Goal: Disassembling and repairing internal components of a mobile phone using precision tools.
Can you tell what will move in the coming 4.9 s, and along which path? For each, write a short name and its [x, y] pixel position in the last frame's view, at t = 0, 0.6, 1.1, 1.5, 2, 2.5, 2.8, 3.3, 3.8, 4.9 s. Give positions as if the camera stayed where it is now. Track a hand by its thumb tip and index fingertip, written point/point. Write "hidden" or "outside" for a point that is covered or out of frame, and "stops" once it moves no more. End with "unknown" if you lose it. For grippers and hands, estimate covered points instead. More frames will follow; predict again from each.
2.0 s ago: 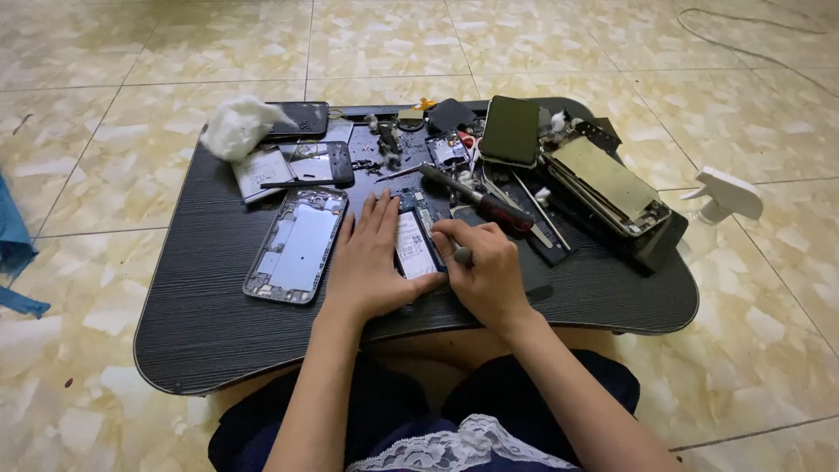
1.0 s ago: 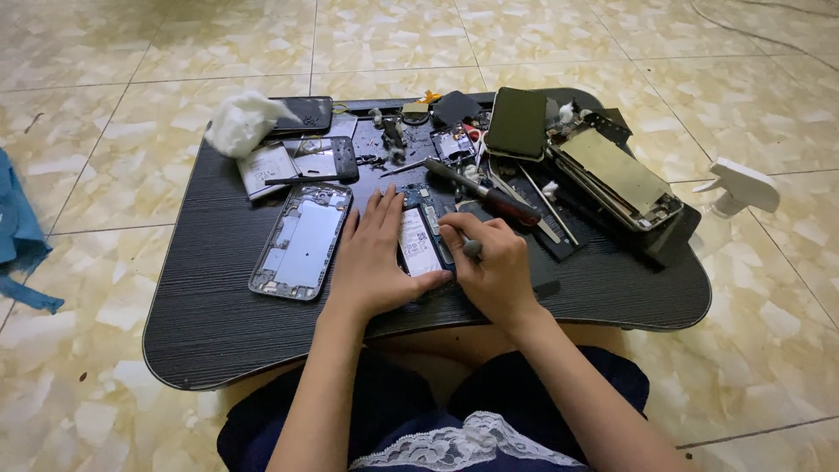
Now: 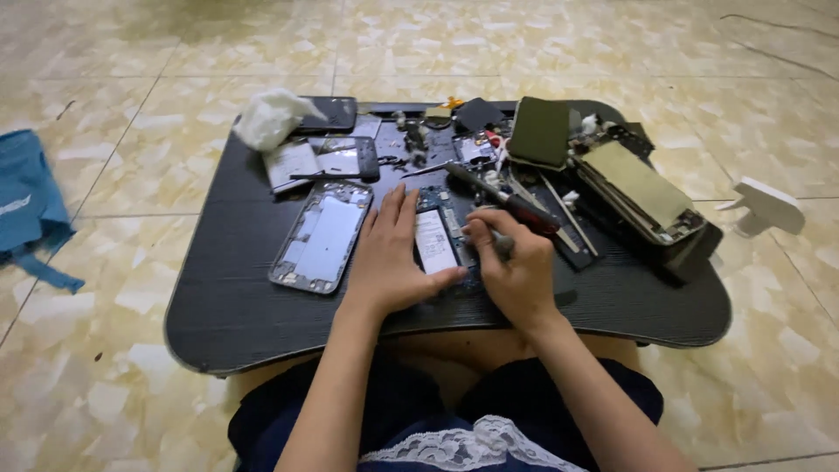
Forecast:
silver precision screwdriver: [497, 239] [491, 214] [461, 218] [460, 224] [462, 223] [488, 236] [508, 230] [500, 234] [488, 249] [525, 224]
left hand: [464, 277]/[415, 189] [456, 262]/[406, 185] [448, 251]/[405, 191] [450, 253]/[404, 193] [458, 280]/[408, 193] [460, 280]/[409, 193] [467, 280]/[412, 189] [471, 289]/[425, 194] [473, 291]/[424, 197] [397, 221]/[400, 201]
right hand: [469, 222]/[465, 222] [464, 198]/[452, 196] [445, 210]/[432, 202] [442, 212]/[431, 204] [446, 210]/[432, 201] [470, 225]/[456, 208] [491, 216]/[481, 203] [483, 222]/[474, 211] [469, 237]/[464, 231] [510, 210]/[499, 206]

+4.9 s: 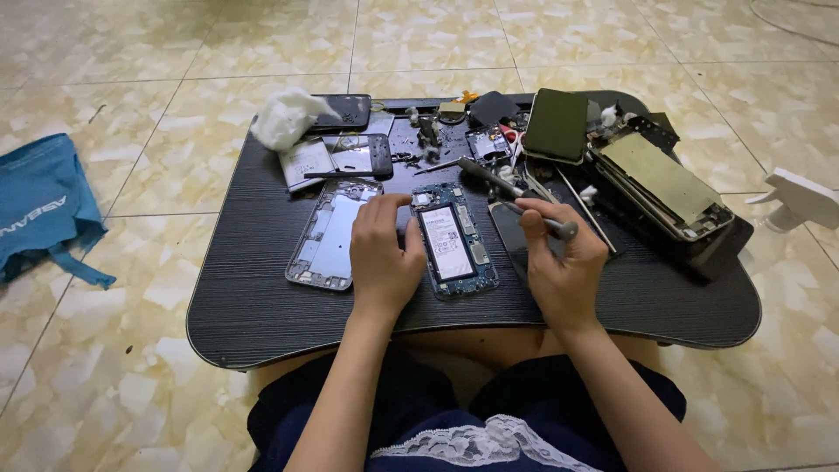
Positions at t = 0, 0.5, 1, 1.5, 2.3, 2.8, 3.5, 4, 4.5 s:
silver precision screwdriver: [540, 220] [544, 217] [546, 216] [546, 216] [545, 223] [538, 224] [536, 226] [551, 222] [522, 232]
left hand: [411, 219]/[413, 199] [477, 250]/[442, 201] [480, 271]/[447, 201] [481, 274]/[448, 201] [485, 277]/[452, 201] [485, 283]/[457, 208] [486, 284]/[458, 208] [485, 274]/[456, 204] [491, 276]/[439, 199]
right hand: [524, 207]/[513, 203] [533, 204]/[520, 200] [531, 204]/[520, 201] [533, 202]/[522, 201] [527, 207]/[514, 216] [521, 208]/[511, 225] [515, 213]/[509, 232] [537, 204]/[520, 218] [502, 219]/[493, 218]

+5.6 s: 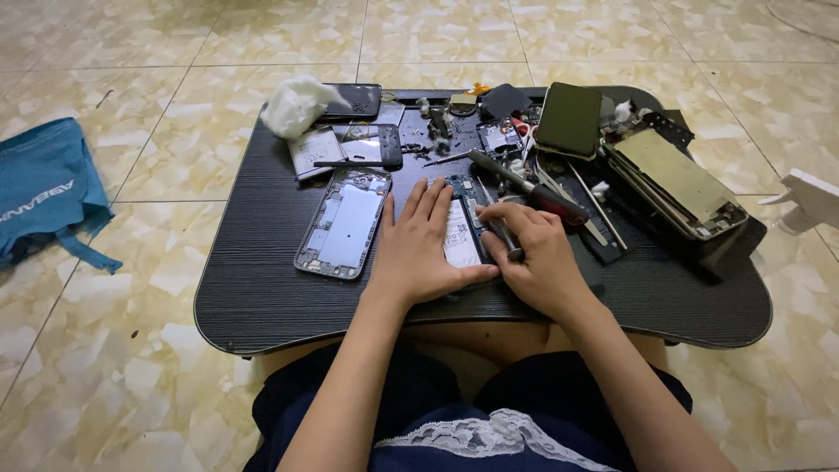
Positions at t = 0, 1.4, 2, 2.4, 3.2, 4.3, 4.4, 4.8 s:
left hand: [500, 273]/[450, 191] [462, 290]/[448, 190] [471, 285]/[447, 190] [474, 289]/[447, 193] [453, 230]/[420, 173] [348, 237]/[343, 242] [346, 237]/[343, 242] [362, 200]/[367, 204]
right hand: [485, 240]/[477, 219] [495, 242]/[480, 224] [495, 242]/[479, 224] [494, 244]/[479, 222] [498, 237]/[479, 218] [505, 234]/[488, 220] stops

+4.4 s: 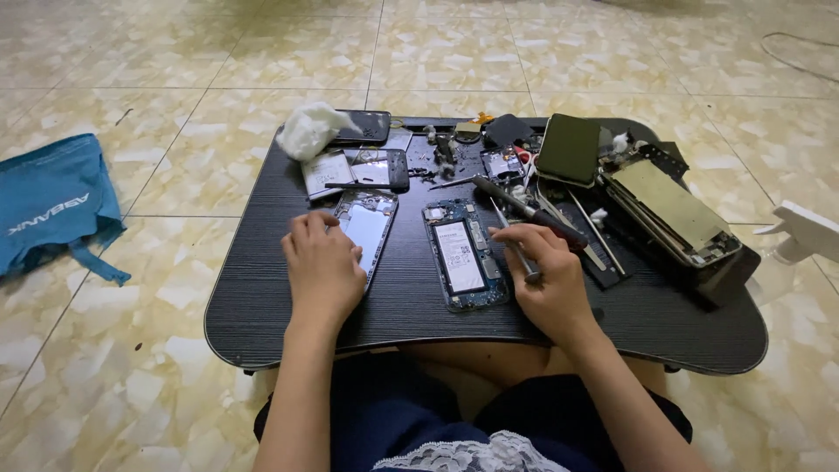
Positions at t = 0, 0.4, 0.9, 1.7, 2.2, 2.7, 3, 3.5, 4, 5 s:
silver precision screwdriver: [518, 250] [519, 249] [555, 220] [555, 229] [551, 232] [583, 234] [579, 236] [586, 241] [598, 240] [543, 261]
left hand: [354, 250]/[351, 256] [370, 216]/[376, 219] [450, 229]/[434, 220] [468, 240]/[464, 237] [474, 244]/[467, 239] [498, 252]/[491, 240] [500, 248]/[493, 235] [507, 250]/[500, 236] [495, 236]/[478, 220] [459, 297]/[470, 256]
right hand: [508, 252]/[490, 238] [510, 247]/[491, 231] [558, 212]/[530, 198] [551, 213]/[519, 229] [545, 216]/[520, 232] [572, 218]/[546, 232] [573, 220]/[546, 234] [583, 223]/[554, 234] [607, 220]/[577, 231] [531, 245]/[515, 270]

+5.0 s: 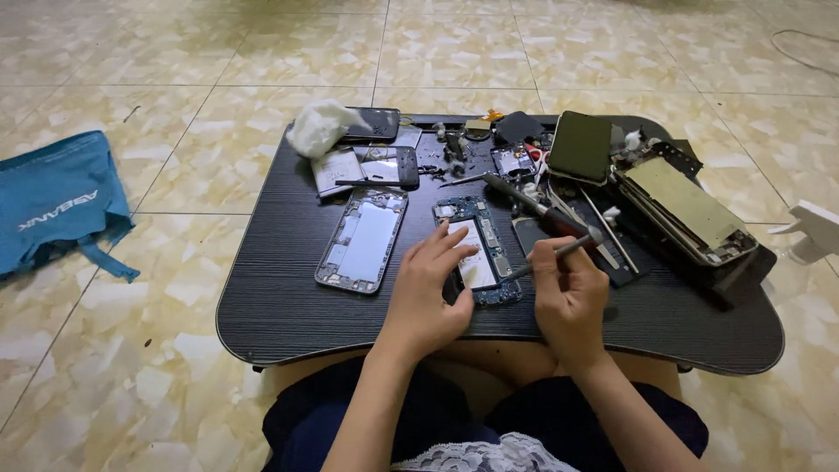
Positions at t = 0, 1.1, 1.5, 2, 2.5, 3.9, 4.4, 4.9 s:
silver precision screwdriver: [553, 256] [540, 260] [533, 264] [500, 249] [502, 247] [504, 239] stops
left hand: [468, 291]/[479, 250] [474, 299]/[477, 253] [475, 299]/[478, 252] [475, 298]/[477, 254] [474, 300]/[477, 254] [526, 241]/[511, 214] [513, 242]/[515, 215] [516, 245]/[514, 218]
right hand: [541, 240]/[525, 264] [527, 252]/[515, 266] [515, 255]/[508, 268] [482, 259]/[490, 266] [481, 261]/[489, 265] [488, 267]/[495, 275] [486, 272]/[488, 266] [487, 275]/[494, 280]

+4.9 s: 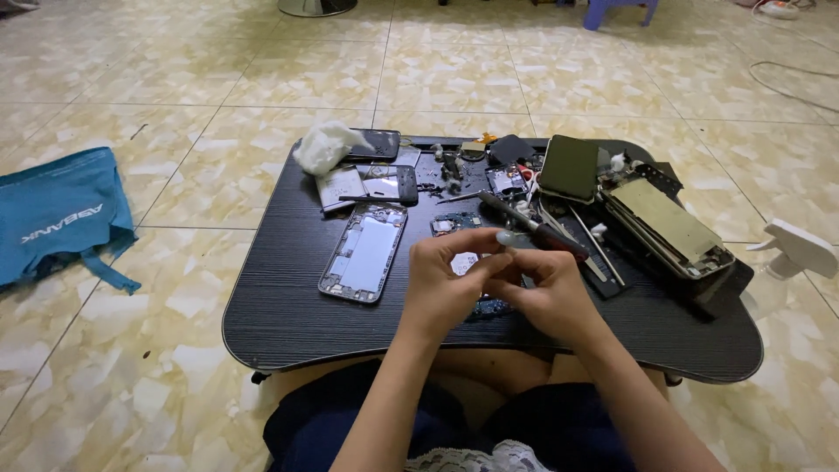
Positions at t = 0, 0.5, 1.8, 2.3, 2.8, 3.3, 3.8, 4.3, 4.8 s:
left hand: [511, 257]/[509, 231] [506, 259]/[504, 231] [511, 263]/[503, 241] [514, 263]/[507, 247] [508, 266]/[505, 245] [504, 258]/[502, 244] [510, 263]/[504, 252] [465, 296]/[483, 250] [474, 308]/[488, 272]
right hand: [483, 286]/[491, 290] [482, 286]/[482, 283] [482, 287]/[489, 285] [488, 278]/[498, 292] [483, 282]/[491, 290] [485, 284]/[484, 278] [487, 286]/[493, 292] [494, 279]/[487, 269] [494, 284]/[487, 276]

